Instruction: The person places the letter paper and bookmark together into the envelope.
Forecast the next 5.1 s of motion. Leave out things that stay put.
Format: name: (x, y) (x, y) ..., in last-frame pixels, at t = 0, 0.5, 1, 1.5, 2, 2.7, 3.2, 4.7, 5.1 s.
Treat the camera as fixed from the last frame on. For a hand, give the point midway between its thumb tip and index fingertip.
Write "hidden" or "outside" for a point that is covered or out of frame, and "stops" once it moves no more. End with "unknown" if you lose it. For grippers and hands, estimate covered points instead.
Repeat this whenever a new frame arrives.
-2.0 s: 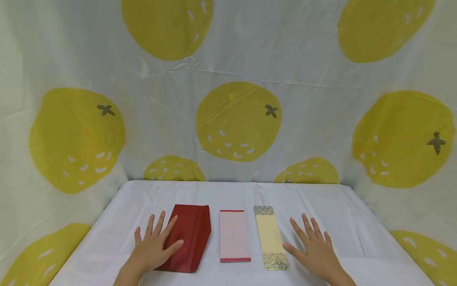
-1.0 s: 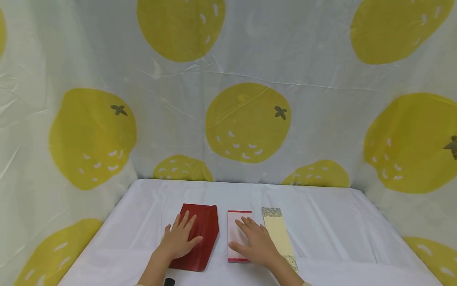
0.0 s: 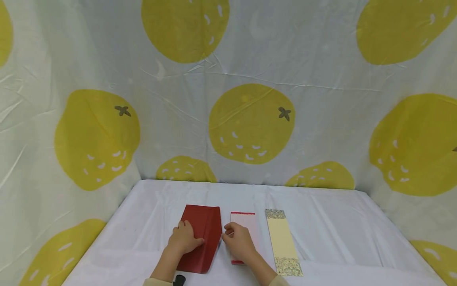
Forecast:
left hand: (199, 234) (202, 235) (204, 235) (208, 233) (209, 237) (210, 230) stops
right hand: (227, 234) (225, 233) (225, 235) (224, 236) (226, 235) (230, 233) (231, 234) (237, 224) (255, 221)

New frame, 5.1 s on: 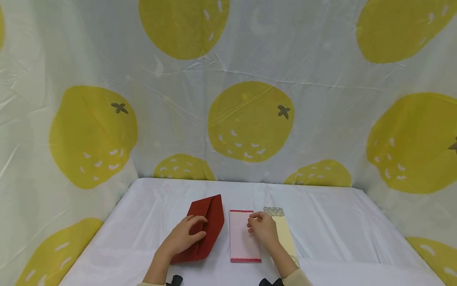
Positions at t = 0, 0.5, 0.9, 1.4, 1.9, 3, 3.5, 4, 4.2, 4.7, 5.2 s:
pink letter paper with red edges: (244, 236) (244, 236) (243, 236) (243, 236) (242, 236) (243, 224) (238, 221) (226, 224) (224, 225) (218, 225) (214, 227)
right hand: (254, 220) (261, 227) (260, 234) (260, 237) (259, 234) (261, 221) (255, 217) (243, 219) (241, 219) (235, 220) (228, 222)

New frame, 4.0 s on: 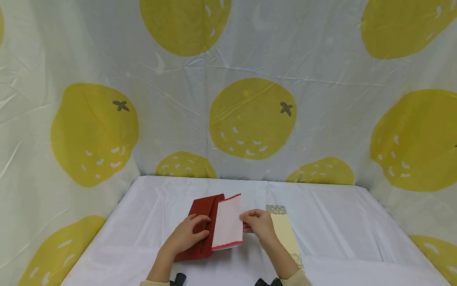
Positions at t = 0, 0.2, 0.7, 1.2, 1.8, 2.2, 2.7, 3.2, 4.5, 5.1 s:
pink letter paper with red edges: (228, 222) (226, 223) (220, 223) (216, 226) (214, 226) (213, 226) (211, 227) (209, 228) hidden hidden
right hand: (245, 217) (243, 217) (237, 218) (230, 220) (228, 222) (224, 225) (219, 228) (215, 231) (222, 226) (251, 219)

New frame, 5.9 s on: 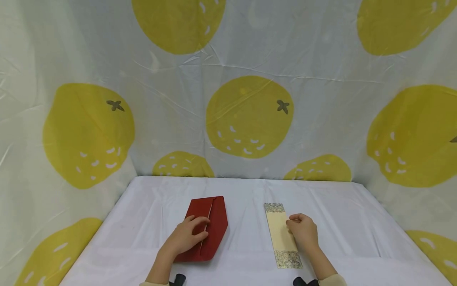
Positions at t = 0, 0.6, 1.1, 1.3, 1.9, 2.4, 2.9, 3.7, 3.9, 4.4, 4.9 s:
cream bookmark with patterned ends: (281, 234) (281, 234) (281, 234) (281, 234) (280, 235) (280, 238) (274, 235) (258, 231) (253, 231) (240, 229) (230, 230)
right hand: (294, 222) (294, 230) (292, 228) (291, 228) (294, 229) (293, 227) (290, 225) (276, 221) (271, 220) (257, 218) (246, 219)

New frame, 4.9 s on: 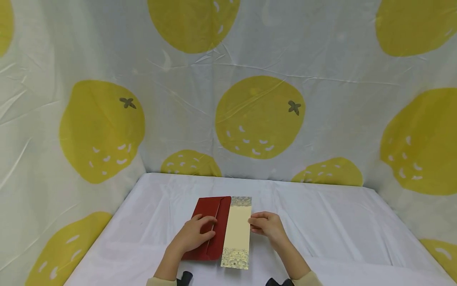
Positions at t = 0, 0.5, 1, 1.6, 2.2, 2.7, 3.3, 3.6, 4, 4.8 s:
cream bookmark with patterned ends: (238, 230) (232, 229) (229, 229) (229, 227) (225, 227) (221, 229) (218, 229) (218, 229) (216, 228) (215, 227)
right hand: (254, 220) (248, 220) (246, 220) (246, 219) (242, 218) (235, 221) (230, 222) (228, 222) (224, 221) (221, 222)

